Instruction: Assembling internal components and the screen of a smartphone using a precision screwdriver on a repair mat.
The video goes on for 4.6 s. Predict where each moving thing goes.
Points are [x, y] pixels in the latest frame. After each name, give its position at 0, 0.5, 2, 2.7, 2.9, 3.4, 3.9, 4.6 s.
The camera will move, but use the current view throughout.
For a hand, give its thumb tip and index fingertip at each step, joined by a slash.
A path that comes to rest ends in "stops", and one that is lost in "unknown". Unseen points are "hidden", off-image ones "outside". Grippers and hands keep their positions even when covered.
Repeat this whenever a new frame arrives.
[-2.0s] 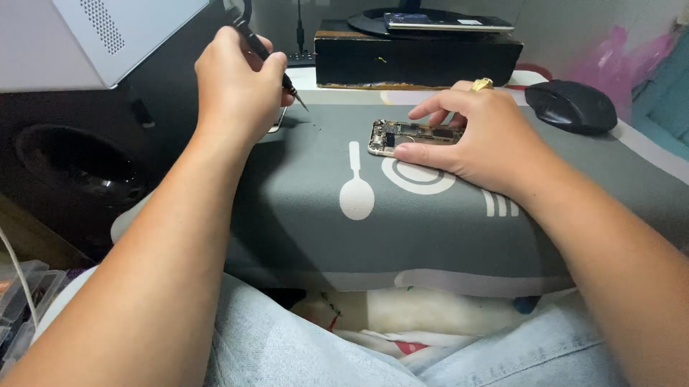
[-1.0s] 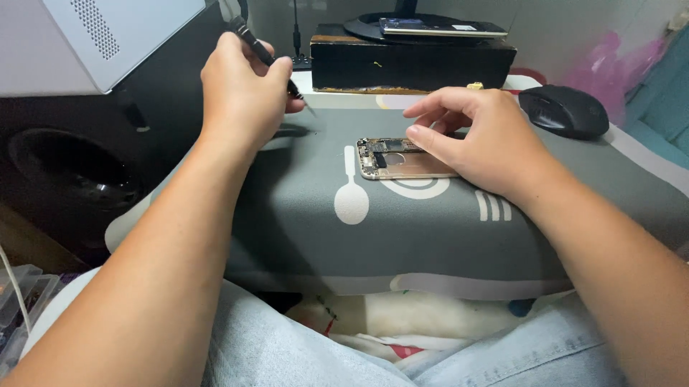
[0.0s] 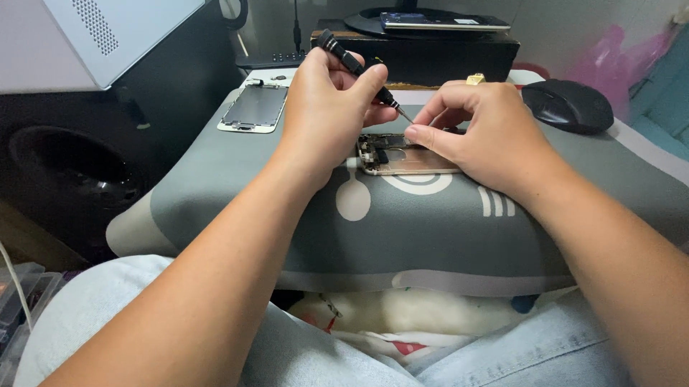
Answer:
black precision screwdriver: [361, 73] [368, 72] [369, 67] [406, 68] [409, 69] [419, 70] [404, 64] [403, 65]
left hand: [380, 66]/[363, 64] [388, 68]/[368, 64] [387, 68]/[365, 59] [421, 81]/[401, 13] [420, 83]/[403, 4] [421, 86]/[428, 5] [416, 68]/[389, 21] [414, 67]/[383, 13]
right hand: [407, 133]/[419, 138] [409, 133]/[422, 139] [412, 136]/[422, 121] [430, 145]/[434, 148] [429, 144]/[433, 147] [429, 145]/[434, 146] [432, 136]/[442, 144] [433, 130]/[448, 142]

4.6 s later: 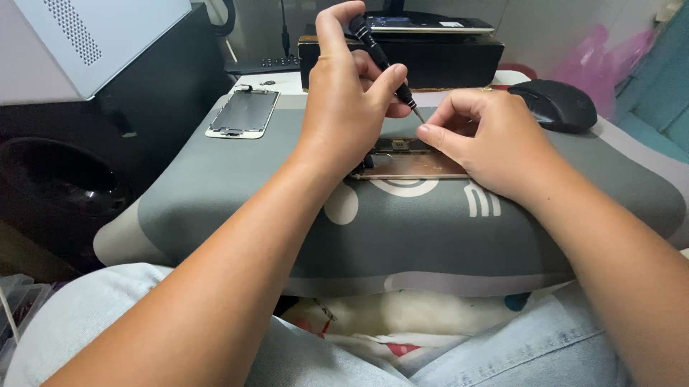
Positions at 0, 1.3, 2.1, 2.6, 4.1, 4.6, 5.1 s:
black precision screwdriver: [388, 69] [396, 66] [405, 73] [416, 73] stops
left hand: [398, 71]/[366, 18] [405, 76]/[389, 32] [409, 86]/[400, 17] [409, 69]/[427, 5] [414, 64]/[431, 8] [425, 67]/[432, 13] [429, 64]/[431, 11]
right hand: [420, 132]/[435, 144] [418, 149]/[420, 148] [417, 149]/[421, 145] [421, 151]/[423, 146] [532, 136]/[600, 114] [602, 159]/[675, 134] [573, 143]/[647, 107]

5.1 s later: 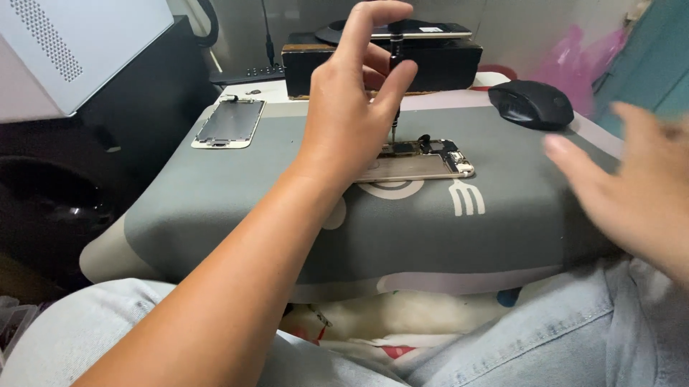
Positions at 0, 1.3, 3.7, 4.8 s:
black precision screwdriver: [396, 80] [314, 69] [282, 57] [251, 77]
left hand: [408, 70]/[407, 20] [308, 55]/[296, 8] [284, 56]/outside [258, 69]/[235, 30]
right hand: [551, 141]/[618, 104] [489, 126]/[538, 110] outside/[456, 11] [368, 154]/[376, 125]

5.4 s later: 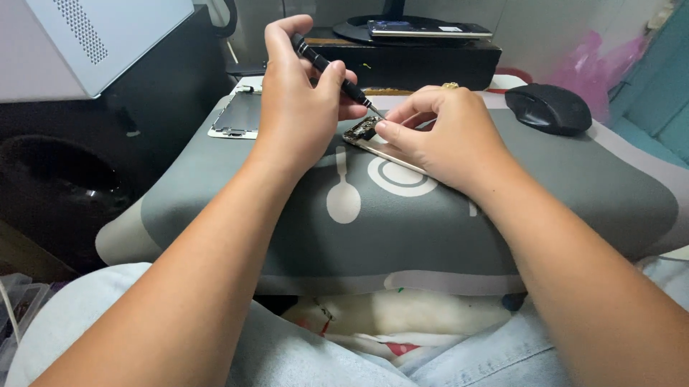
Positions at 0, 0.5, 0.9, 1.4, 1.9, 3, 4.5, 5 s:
black precision screwdriver: [336, 77] [339, 78] [340, 78] [343, 75] [299, 54] [409, 92] [438, 100] [438, 99]
left hand: [337, 65]/[313, 29] [340, 66]/[318, 31] [338, 69]/[321, 29] [344, 68]/[330, 21] [296, 48]/[277, 6] [415, 83]/[412, 25] [443, 65]/[470, 28] [442, 68]/[472, 26]
right hand: [377, 130]/[385, 136] [382, 128]/[389, 133] [383, 129]/[390, 134] [383, 128]/[386, 129] [388, 153]/[413, 109] [421, 130]/[417, 126] [414, 131]/[410, 124] [414, 132]/[410, 123]

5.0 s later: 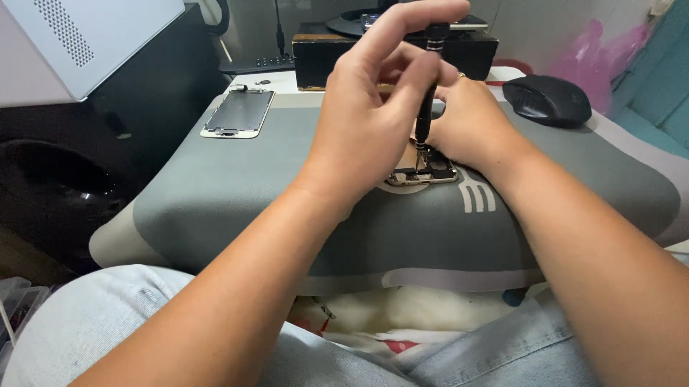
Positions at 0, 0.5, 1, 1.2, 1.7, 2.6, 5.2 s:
black precision screwdriver: [428, 94] [430, 97] [428, 96] [431, 95] [433, 96] [355, 78] [332, 80]
left hand: [431, 61]/[461, 17] [447, 71]/[464, 20] [441, 67]/[464, 23] [432, 69]/[465, 22] [450, 78]/[467, 22] [360, 39]/[341, 46] [337, 80]/[343, 13]

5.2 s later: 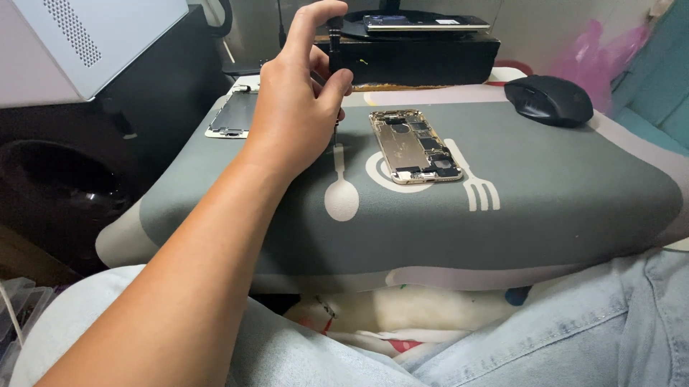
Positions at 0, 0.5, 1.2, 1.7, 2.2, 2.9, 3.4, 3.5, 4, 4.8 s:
black precision screwdriver: [335, 80] [337, 78] [336, 82] [336, 79] [335, 79] [321, 68] stops
left hand: [340, 79]/[347, 13] [343, 78]/[348, 12] [341, 79]/[345, 12] [339, 80]/[346, 14] [335, 72]/[347, 13] [325, 64]/[317, 3] [316, 57]/[305, 1] [315, 57]/outside [321, 59]/outside [322, 54]/outside

